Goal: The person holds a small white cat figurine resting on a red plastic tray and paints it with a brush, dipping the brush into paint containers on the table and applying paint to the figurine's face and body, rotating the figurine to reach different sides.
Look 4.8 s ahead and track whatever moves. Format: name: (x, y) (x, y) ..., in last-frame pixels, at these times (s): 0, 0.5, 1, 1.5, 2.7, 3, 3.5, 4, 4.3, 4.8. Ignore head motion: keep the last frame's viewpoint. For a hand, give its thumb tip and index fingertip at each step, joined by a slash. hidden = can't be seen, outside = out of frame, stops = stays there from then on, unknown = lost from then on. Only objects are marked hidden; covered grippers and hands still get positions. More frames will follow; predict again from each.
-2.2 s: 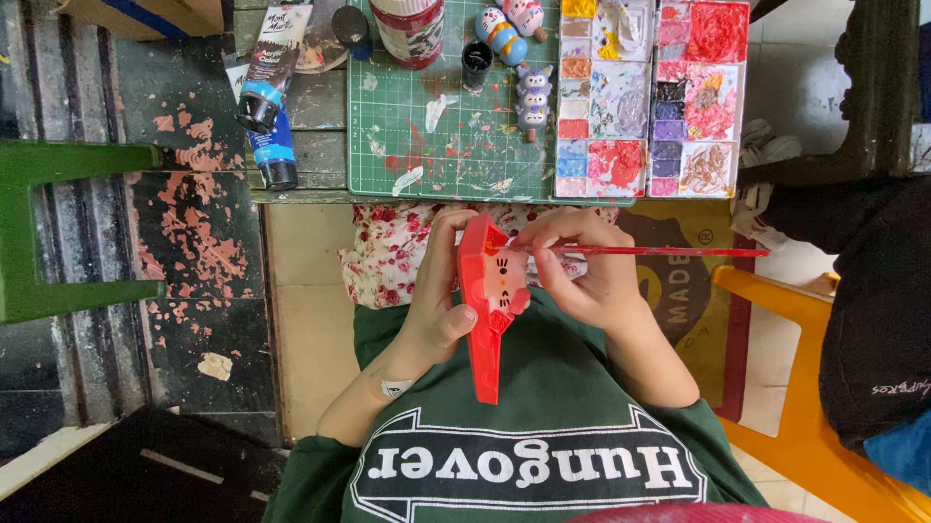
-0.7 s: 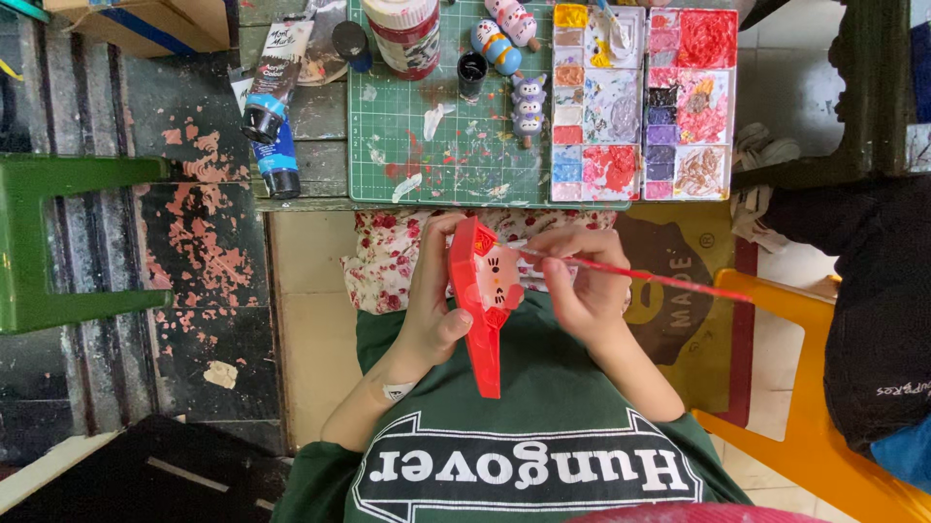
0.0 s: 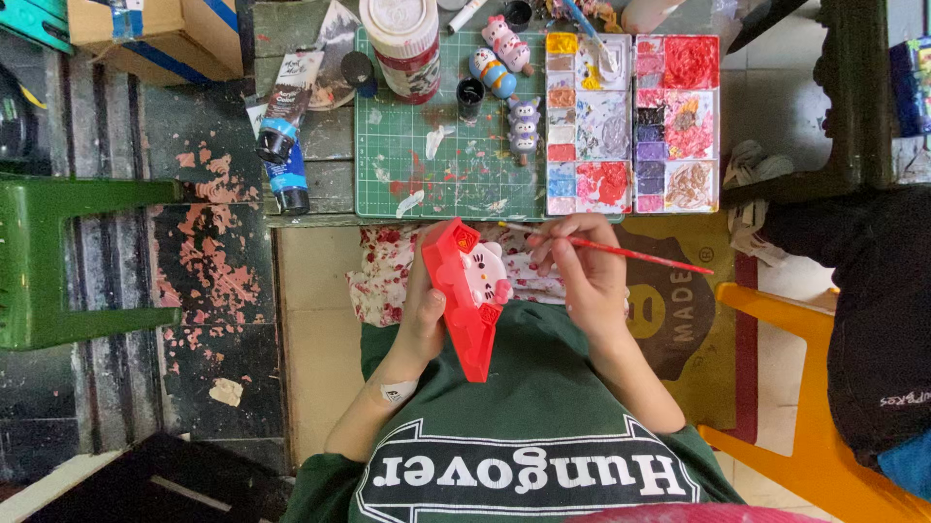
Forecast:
thin red paintbrush: (607, 248) (592, 266) (593, 259) (594, 259) (597, 254) (597, 255) (593, 260) (593, 259) (596, 257) (603, 258)
left hand: (436, 292)/(460, 225) (466, 305)/(466, 231) (467, 309)/(465, 230) stops
right hand: (557, 245)/(563, 233) (526, 258)/(535, 247) (526, 255)/(533, 245) (529, 254)/(536, 242) (534, 253)/(544, 242) (535, 254)/(543, 244) (526, 258)/(533, 247) (528, 256)/(535, 245) (530, 255)/(539, 246) (539, 256)/(549, 245)

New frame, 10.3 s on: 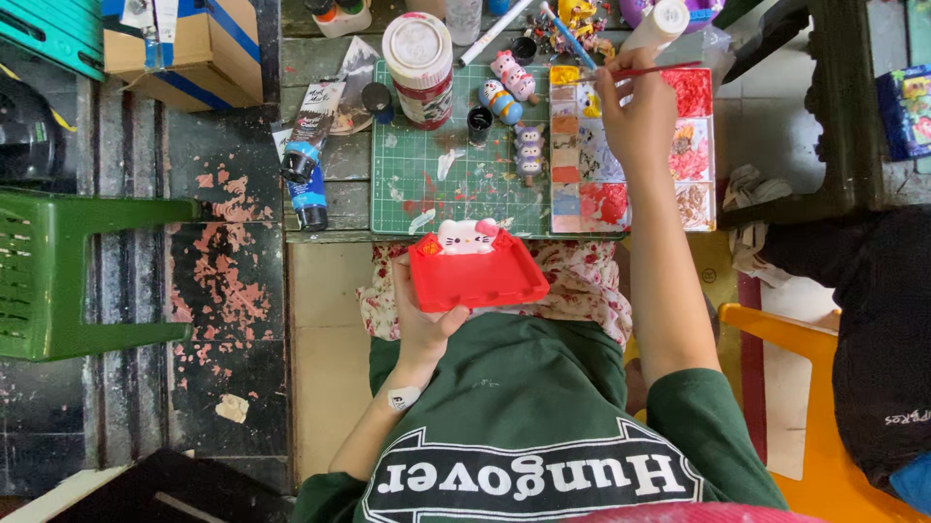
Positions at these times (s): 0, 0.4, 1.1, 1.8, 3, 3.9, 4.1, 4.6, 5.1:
thin red paintbrush: (640, 71) (642, 237) (553, 285) stops
left hand: (466, 308)/(427, 255) (492, 302)/(438, 254) (524, 311)/(448, 268) stops
right hand: (602, 59)/(613, 60) (581, 217)/(595, 215) (512, 279)/(522, 275) stops

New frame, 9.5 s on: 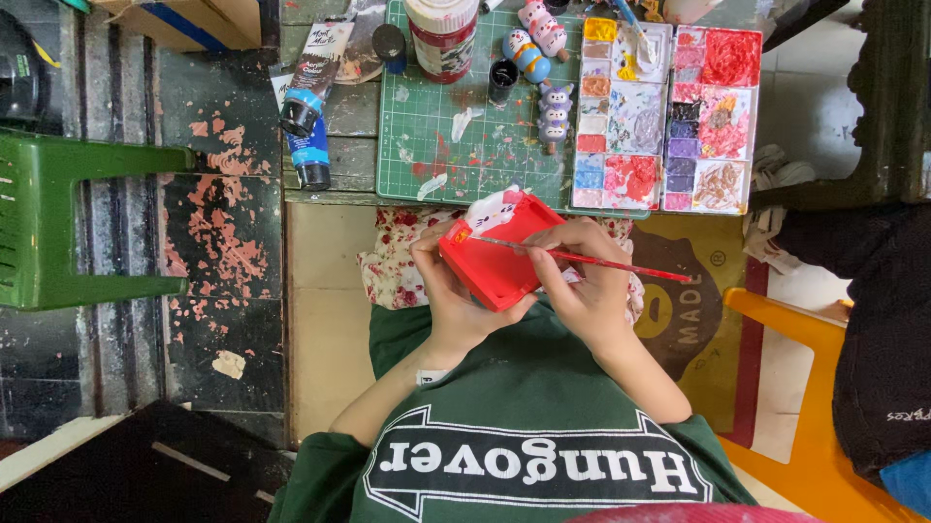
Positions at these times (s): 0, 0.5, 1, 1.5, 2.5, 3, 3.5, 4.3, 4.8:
red tray with white cat figurine: (502, 247) (496, 249) (491, 263) stops
thin red paintbrush: (577, 257) (674, 241) (646, 248) (650, 258) (643, 264) stops
left hand: (533, 298)/(454, 233) (496, 289)/(442, 224) (482, 307)/(436, 231) (493, 309)/(445, 230) stops
right hand: (535, 247)/(546, 243) (641, 224)/(650, 216) (600, 236)/(603, 235) (595, 242)/(599, 239) (584, 245)/(590, 241) (581, 245)/(588, 242) (581, 245)/(587, 242) (587, 245)/(593, 242) (588, 245)/(595, 239)

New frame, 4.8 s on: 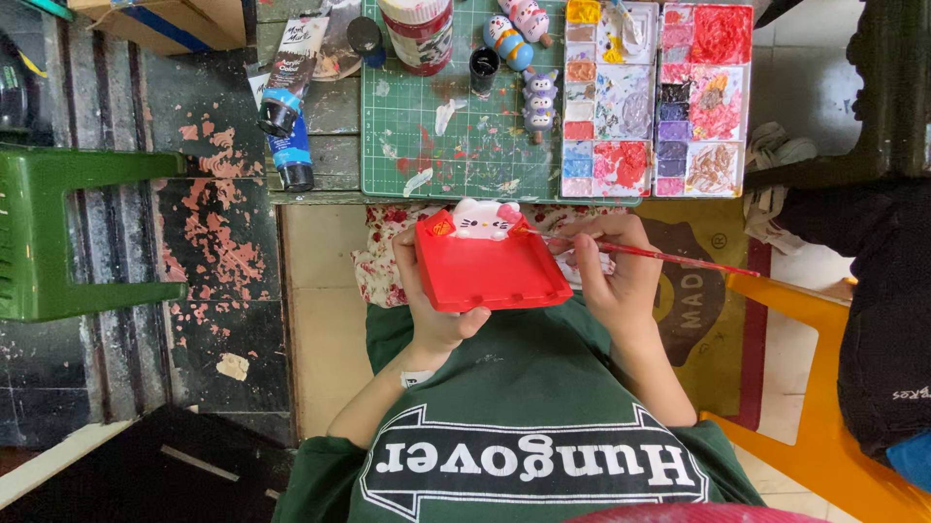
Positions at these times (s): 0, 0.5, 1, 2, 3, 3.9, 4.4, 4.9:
red tray with white cat figurine: (489, 261) (489, 261) (487, 261) (487, 261) (484, 261) (442, 238) (444, 239) (457, 241)
thin red paintbrush: (639, 251) (640, 252) (638, 251) (638, 253) (630, 259) (745, 102) (670, 30) (704, 182)
left hand: (490, 308)/(432, 226) (488, 308)/(433, 226) (488, 307)/(434, 226) (487, 308)/(430, 227) (486, 308)/(428, 226) (415, 278)/(399, 227) (418, 277)/(399, 221) (432, 286)/(397, 224)
right hand: (581, 235)/(588, 228) (583, 235)/(588, 231) (580, 234)/(584, 233) (578, 236)/(587, 231) (575, 239)/(583, 235) (711, 75)/(711, 76) (638, 2)/(639, 3) (658, 153)/(663, 160)

